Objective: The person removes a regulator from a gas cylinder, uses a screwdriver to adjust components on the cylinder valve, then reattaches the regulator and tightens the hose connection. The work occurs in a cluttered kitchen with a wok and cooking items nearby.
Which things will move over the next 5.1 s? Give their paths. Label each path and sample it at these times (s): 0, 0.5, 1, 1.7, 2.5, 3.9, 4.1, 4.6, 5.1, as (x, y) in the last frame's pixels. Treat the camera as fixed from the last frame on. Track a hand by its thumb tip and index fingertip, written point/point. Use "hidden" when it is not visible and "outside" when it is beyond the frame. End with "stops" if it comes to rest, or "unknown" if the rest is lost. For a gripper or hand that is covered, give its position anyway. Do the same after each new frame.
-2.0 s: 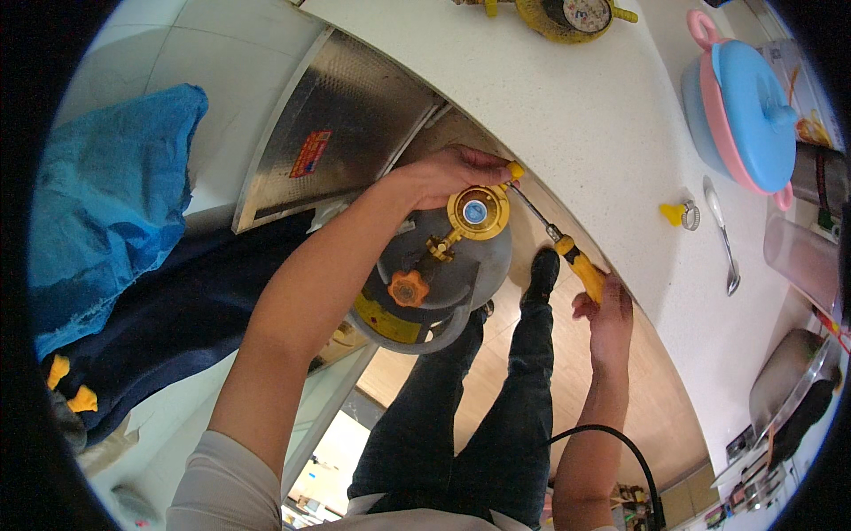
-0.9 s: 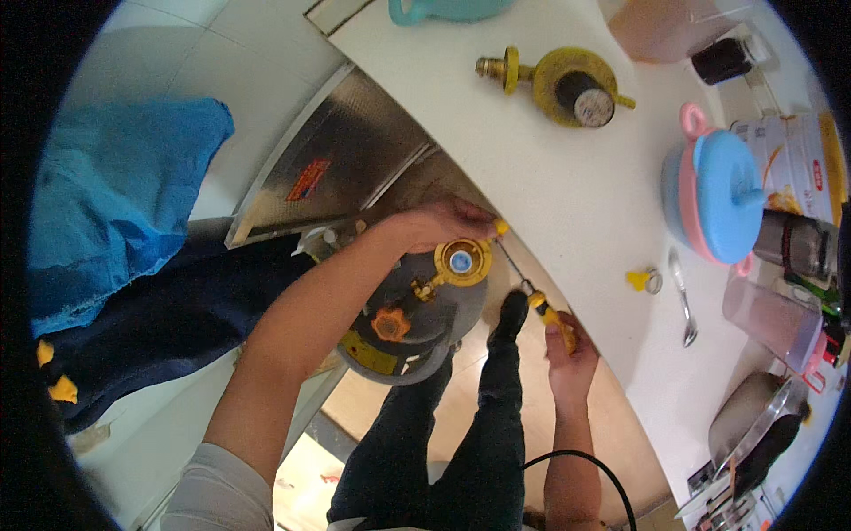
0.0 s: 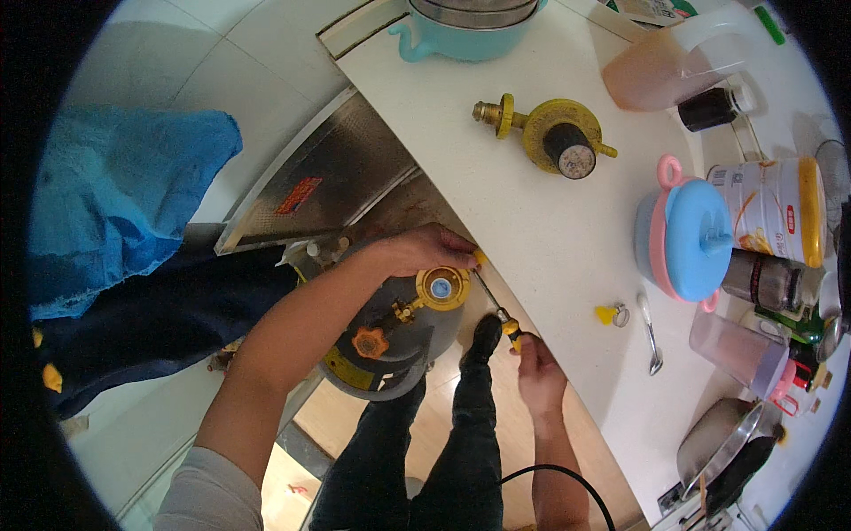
yellow-handled screwdriver: (508, 325) (502, 329) (503, 324) (655, 451) (672, 416) (631, 447) stops
gold gas regulator with blue label: (440, 287) (440, 287) (440, 287) (440, 287) (440, 287) (461, 270) (457, 272) (458, 273) (460, 265)
left hand: (474, 263)/(479, 258) (474, 264)/(477, 257) (476, 262)/(479, 259) (481, 259)/(485, 258) (412, 246)/(416, 235) (484, 279)/(485, 261) (483, 281)/(484, 259) (492, 282)/(484, 259) (501, 277)/(487, 258)
right hand: (523, 340)/(517, 337) (502, 348)/(518, 337) (505, 338)/(513, 330) (639, 455)/(651, 452) (663, 434)/(680, 427) (435, 300)/(431, 283) (437, 294)/(434, 281) (440, 304)/(428, 277) (445, 305)/(429, 276)

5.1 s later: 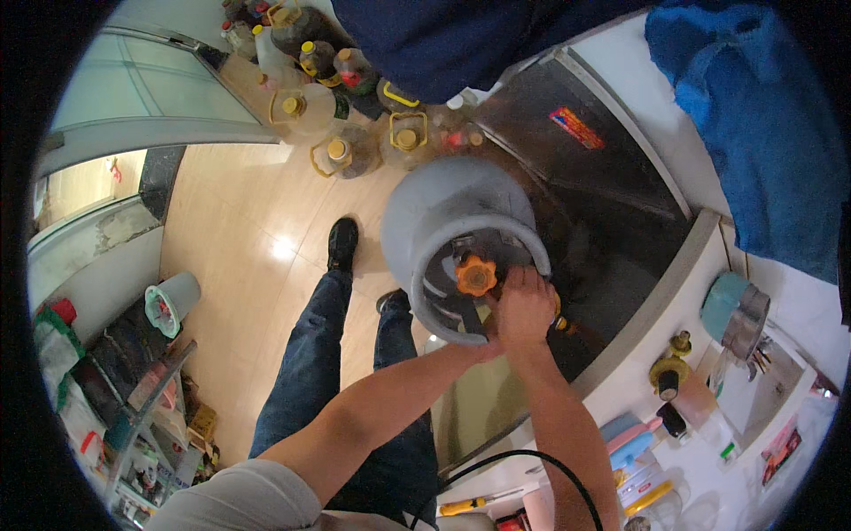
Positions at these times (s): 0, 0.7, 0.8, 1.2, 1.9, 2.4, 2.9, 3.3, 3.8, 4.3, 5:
gold gas regulator with blue label: (544, 307) (531, 307) stops
right hand: (493, 298)/(517, 276) (496, 301)/(514, 252) (494, 300)/(513, 251) (504, 299)/(517, 261) (497, 295)/(517, 257) (498, 300)/(521, 276) (492, 301)/(515, 254) (495, 297)/(514, 247) stops

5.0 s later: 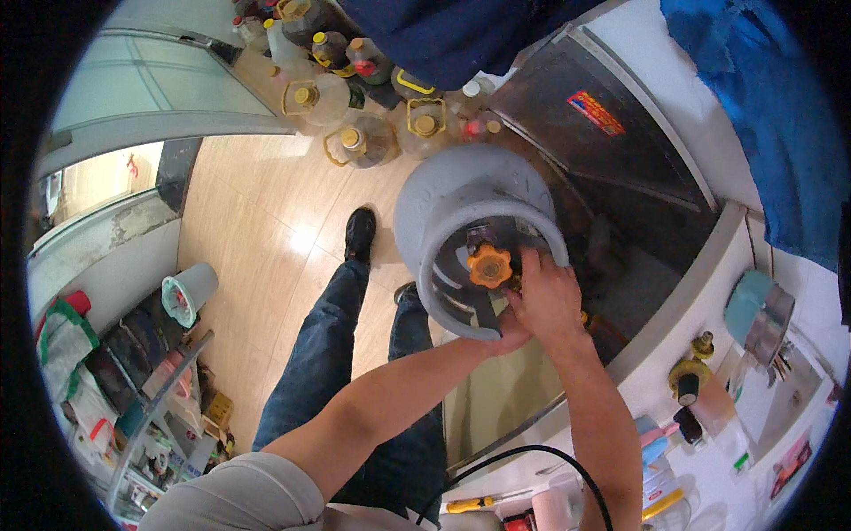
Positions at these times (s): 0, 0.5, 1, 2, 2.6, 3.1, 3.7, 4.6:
right hand: (510, 291)/(526, 235) (505, 299)/(527, 245) (509, 293)/(530, 232) (513, 291)/(527, 238) (517, 292)/(535, 238) (514, 293)/(530, 239) (514, 293)/(530, 243) (528, 296)/(556, 254)

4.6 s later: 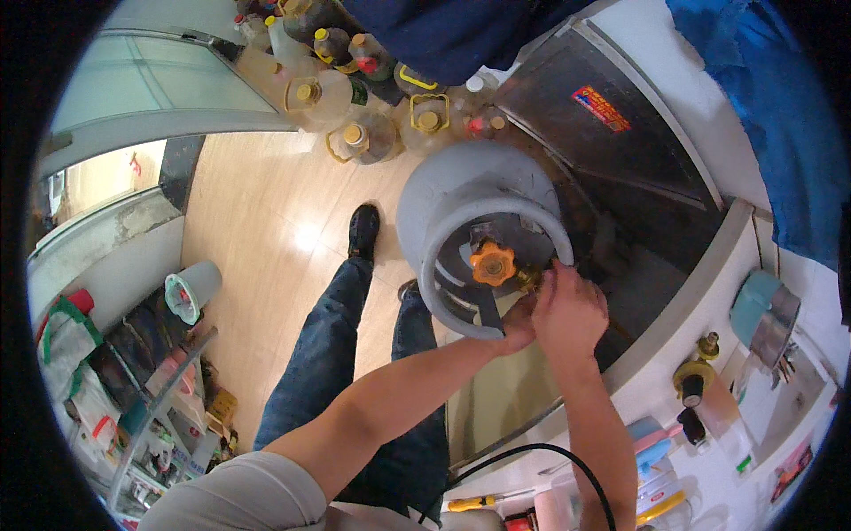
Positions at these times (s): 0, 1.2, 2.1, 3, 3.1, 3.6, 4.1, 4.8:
gold gas regulator with blue label: (549, 297) (477, 349) (444, 359) (434, 380) (434, 387) (404, 446) (376, 447) (394, 415)
yellow gas hose with metal clamp: hidden (559, 348) (543, 368) (573, 390) (575, 392) (567, 396) (546, 400) (563, 395)
left hand: (557, 328)/(559, 303) (495, 387)/(492, 335) (422, 396)/(484, 326) (408, 401)/(456, 345) (409, 415)/(454, 353) (392, 510)/(413, 435) (391, 500)/(392, 445) (390, 475)/(395, 395)
right hand: (533, 293)/(562, 249) (579, 383)/(560, 347) (535, 370)/(508, 355) (460, 392)/(488, 375) (456, 398)/(483, 380) (442, 459)/(467, 445) (431, 443)/(444, 439) (436, 424)/(457, 417)

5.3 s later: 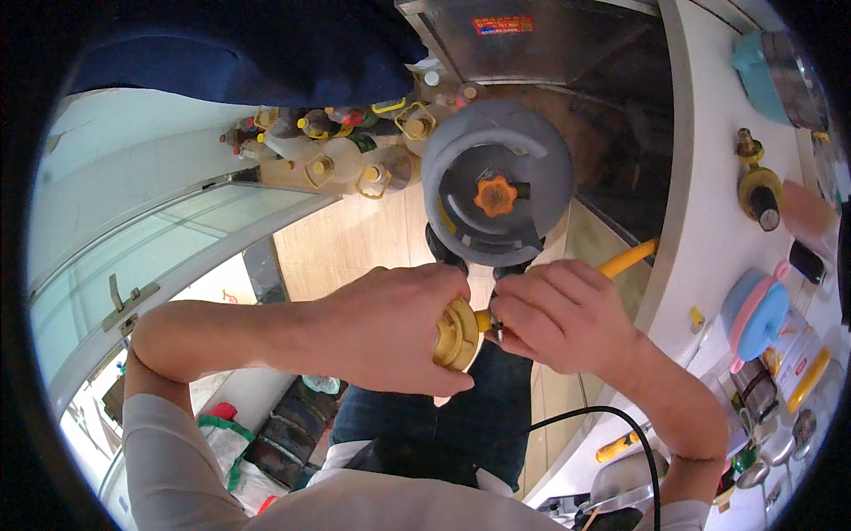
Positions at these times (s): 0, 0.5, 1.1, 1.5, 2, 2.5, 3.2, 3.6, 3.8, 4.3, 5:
gold gas regulator with blue label: (453, 336) (460, 329) (464, 308) (455, 301) (454, 299) (452, 357) (452, 386) (442, 396) (439, 373) (434, 362) (448, 346)
yellow gas hose with metal clamp: (616, 265) (621, 264) (621, 251) (620, 259) (617, 258) (620, 271) (609, 286) (604, 291) (611, 296) (606, 295) (614, 279)
left hand: (459, 384)/(453, 308) (460, 371)/(458, 296) (458, 341)/(463, 275) (454, 341)/(466, 274) (445, 337)/(462, 266) (442, 389)/(458, 317) (450, 446)/(467, 371) (443, 420)/(475, 403) (449, 400)/(474, 379) (449, 400)/(467, 366) (457, 406)/(465, 337)
right hand: (503, 326)/(500, 307) (513, 324)/(509, 299) (502, 315)/(515, 285) (500, 306)/(511, 276) (491, 314)/(495, 285) (499, 354)/(506, 336) (510, 375)/(518, 363) (502, 386)/(513, 372) (500, 377)/(502, 348) (494, 349)/(501, 338) (494, 359)/(510, 329)

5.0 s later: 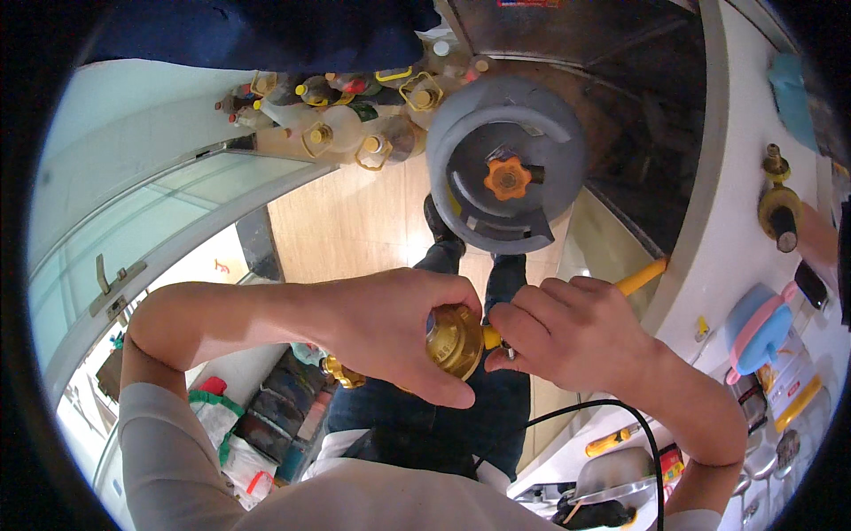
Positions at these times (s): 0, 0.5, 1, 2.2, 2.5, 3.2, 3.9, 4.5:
gold gas regulator with blue label: (451, 341) (457, 345) (448, 352) (433, 360) (430, 349) (454, 405) (417, 390) (441, 405)
yellow gas hose with metal clamp: (632, 283) (628, 284) (630, 289) (627, 296) (636, 269) (625, 300) (608, 286) (612, 298)
left hand: (459, 408)/(468, 330) (465, 400)/(467, 316) (466, 404)/(478, 355) (444, 370)/(457, 330) (443, 361)/(442, 323) (461, 438)/(459, 413) (435, 384)/(455, 432) (445, 378)/(467, 434)
right hand: (498, 356)/(518, 326) (501, 338)/(518, 325) (507, 353)/(523, 335) (500, 378)/(510, 352) (484, 364)/(493, 351) (521, 408)/(523, 382) (503, 385)/(515, 376) (502, 388)/(510, 372)

